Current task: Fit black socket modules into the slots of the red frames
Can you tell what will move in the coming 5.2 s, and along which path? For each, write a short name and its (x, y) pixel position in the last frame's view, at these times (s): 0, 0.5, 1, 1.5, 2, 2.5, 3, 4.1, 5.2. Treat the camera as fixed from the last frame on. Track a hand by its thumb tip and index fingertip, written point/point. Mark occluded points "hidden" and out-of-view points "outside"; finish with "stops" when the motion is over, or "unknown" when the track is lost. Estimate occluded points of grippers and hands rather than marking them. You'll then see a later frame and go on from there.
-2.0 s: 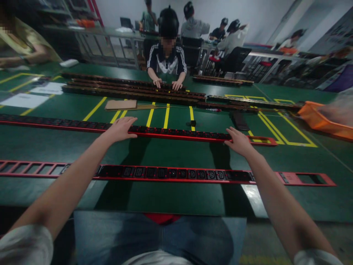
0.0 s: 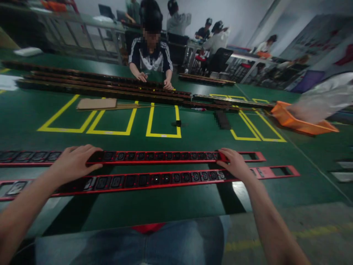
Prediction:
long red frame filled with black sockets: (127, 157) (145, 159) (156, 158) (138, 159) stops
right hand: (217, 159)/(217, 151) (218, 162)/(217, 152) (213, 165)/(212, 157) (212, 167)/(211, 159) (212, 165)/(213, 154) (209, 161)/(211, 155) (209, 163)/(206, 157) (205, 161)/(203, 155) (199, 162)/(196, 155)

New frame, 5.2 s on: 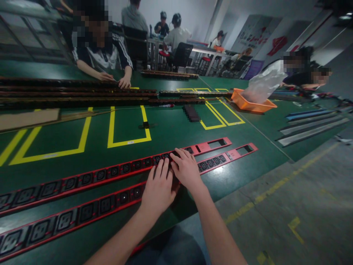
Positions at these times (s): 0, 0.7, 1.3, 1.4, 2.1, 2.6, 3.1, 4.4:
left hand: (177, 182)/(173, 165) (170, 187)/(168, 168) (168, 186)/(166, 169) (165, 187)/(162, 168) (163, 188)/(158, 169) (162, 188)/(158, 171) (163, 187)/(157, 172) (157, 189)/(151, 173)
right hand: (173, 161)/(169, 155) (169, 162)/(166, 157) (167, 164)/(163, 156) (165, 165)/(162, 156) (160, 166)/(159, 158) (159, 167)/(155, 158) (158, 167)/(154, 159) (151, 169)/(147, 160)

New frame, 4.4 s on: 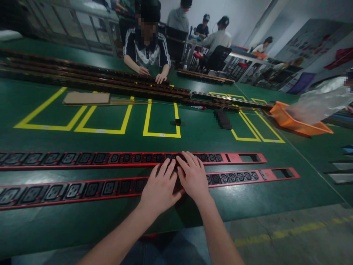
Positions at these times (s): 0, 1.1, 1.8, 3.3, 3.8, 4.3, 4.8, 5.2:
left hand: (183, 187)/(178, 170) (183, 187)/(178, 171) (182, 187)/(177, 171) (165, 174)/(165, 160) (165, 174)/(165, 161) (162, 174)/(163, 169) (139, 171)/(139, 157) (135, 170)/(137, 156)
right hand: (180, 166)/(176, 157) (179, 166)/(174, 156) (179, 166)/(173, 157) (172, 165)/(169, 156) (172, 165)/(169, 151) (171, 166)/(166, 156) (163, 164)/(164, 157) (164, 163)/(163, 156)

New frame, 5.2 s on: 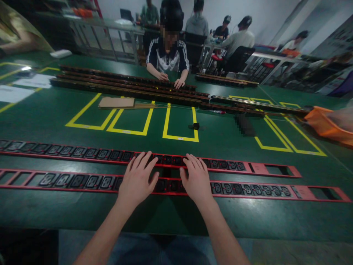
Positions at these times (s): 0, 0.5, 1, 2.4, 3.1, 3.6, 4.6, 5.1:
right hand: (183, 167)/(182, 159) (180, 166)/(179, 158) (176, 169)/(172, 158) (171, 164)/(169, 155) (166, 168)/(162, 153) (166, 169)/(161, 154) (163, 168)/(160, 157) (159, 168)/(155, 159)

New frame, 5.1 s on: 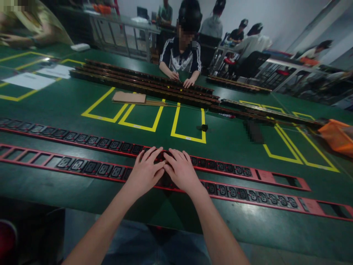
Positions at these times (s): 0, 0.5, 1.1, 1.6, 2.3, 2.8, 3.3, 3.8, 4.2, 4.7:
long red frame filled with black sockets: (156, 154) (156, 154) (156, 154) (156, 154) (161, 154) stops
left hand: (161, 167)/(167, 161) (145, 160)/(148, 148) (146, 159)/(148, 148) (144, 157)/(148, 147) (159, 159)/(161, 150) (172, 159)/(173, 150) (172, 160)/(174, 149) (174, 157)/(178, 152) (173, 157)/(176, 152) (168, 158)/(172, 152)
right hand: (166, 164)/(163, 155) (165, 165)/(162, 151) (166, 166)/(161, 152) (165, 166)/(163, 154) (174, 161)/(174, 156) (181, 161)/(179, 149) (180, 161)/(177, 153) (180, 161)/(177, 154) (179, 163)/(174, 157) (176, 160)/(174, 158)

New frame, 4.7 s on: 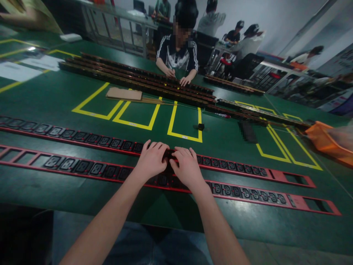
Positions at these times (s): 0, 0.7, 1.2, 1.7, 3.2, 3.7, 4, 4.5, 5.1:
left hand: (164, 157)/(169, 151) (164, 156)/(169, 151) (164, 157)/(169, 151) (158, 155)/(161, 149) (167, 154)/(169, 148) stops
right hand: (172, 159)/(171, 157) (171, 160)/(166, 151) (171, 161)/(166, 153) (170, 161)/(167, 153) (174, 162)/(169, 153) (174, 162)/(170, 153) unknown

